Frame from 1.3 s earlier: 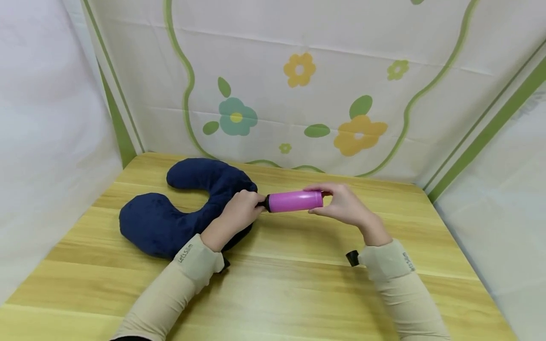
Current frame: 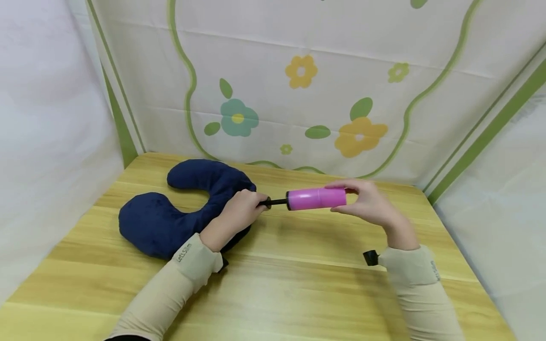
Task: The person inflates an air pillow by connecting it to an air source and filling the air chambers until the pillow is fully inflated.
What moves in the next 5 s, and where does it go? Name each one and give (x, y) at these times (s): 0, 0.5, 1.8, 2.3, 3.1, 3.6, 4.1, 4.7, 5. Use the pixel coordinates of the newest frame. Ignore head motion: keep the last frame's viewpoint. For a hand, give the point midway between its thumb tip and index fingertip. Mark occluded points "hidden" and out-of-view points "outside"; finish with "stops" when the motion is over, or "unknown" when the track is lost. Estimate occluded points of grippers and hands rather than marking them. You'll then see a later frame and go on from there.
pink hand air pump: (315, 198) (302, 199) (311, 203) (308, 200) (298, 201) (308, 206) (305, 202) (291, 205) (302, 201)
right hand: (329, 200) (318, 201) (325, 205) (322, 202) (312, 203) (321, 208) (318, 203) (304, 208) (314, 203)

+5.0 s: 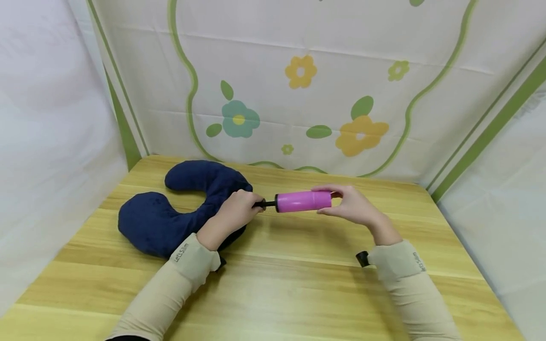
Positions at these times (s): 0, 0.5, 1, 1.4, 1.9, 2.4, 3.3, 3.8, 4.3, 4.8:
pink hand air pump: (303, 201) (296, 204) (314, 199) (293, 204) (330, 202) (296, 204) (296, 202) (304, 204) (304, 197) (291, 203)
right hand: (316, 203) (309, 207) (325, 203) (308, 209) (343, 203) (310, 207) (311, 204) (318, 204) (318, 199) (304, 205)

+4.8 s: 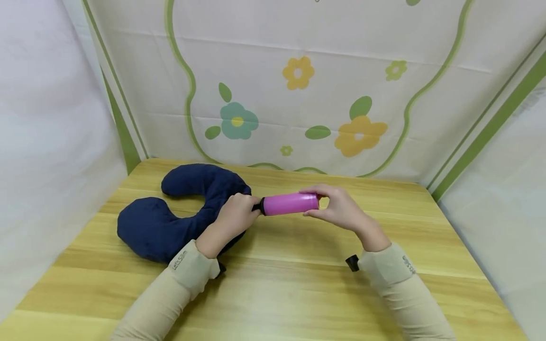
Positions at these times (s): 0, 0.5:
pink hand air pump: (290, 204) (328, 196)
right hand: (303, 205) (339, 196)

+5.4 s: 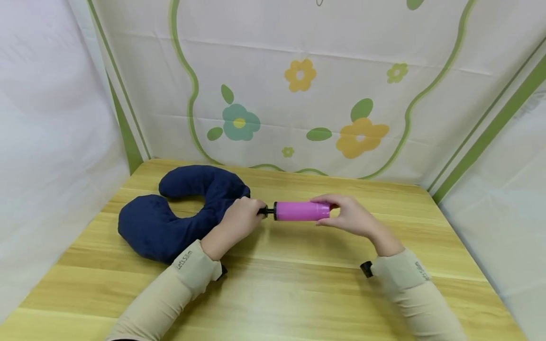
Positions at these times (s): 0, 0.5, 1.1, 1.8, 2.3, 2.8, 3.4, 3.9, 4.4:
pink hand air pump: (301, 211) (313, 211) (321, 206) (291, 208) (333, 203) (293, 209) (320, 210) (300, 210) (299, 212)
right hand: (315, 214) (327, 213) (332, 207) (304, 211) (345, 204) (305, 212) (333, 211) (314, 212) (313, 215)

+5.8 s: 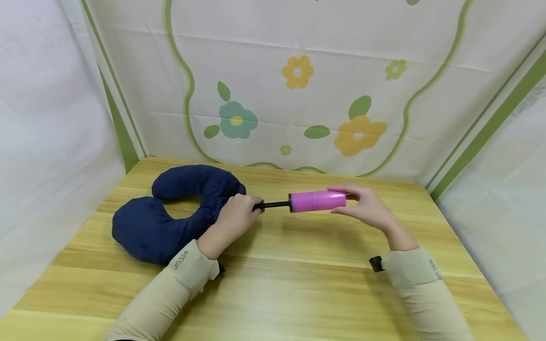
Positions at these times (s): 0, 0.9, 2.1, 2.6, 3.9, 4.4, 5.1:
pink hand air pump: (317, 201) (322, 203) (296, 205) (299, 208) (316, 205) (303, 205) (292, 211)
right hand: (331, 202) (334, 203) (310, 207) (313, 210) (331, 206) (319, 206) (305, 214)

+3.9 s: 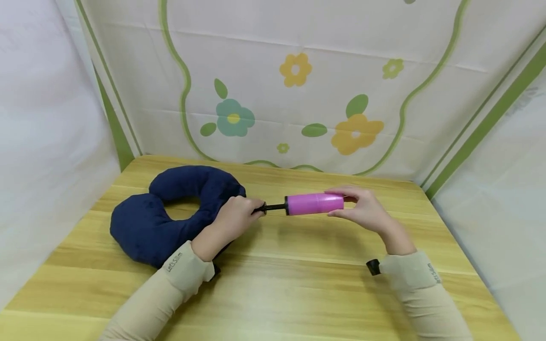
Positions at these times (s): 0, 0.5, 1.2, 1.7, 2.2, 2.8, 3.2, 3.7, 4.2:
pink hand air pump: (314, 204) (301, 204) (290, 210) (312, 210) (298, 207) (293, 216) (305, 209) (293, 209) (318, 204)
right hand: (329, 204) (317, 205) (303, 212) (324, 212) (312, 210) (303, 220) (317, 213) (305, 212) (333, 205)

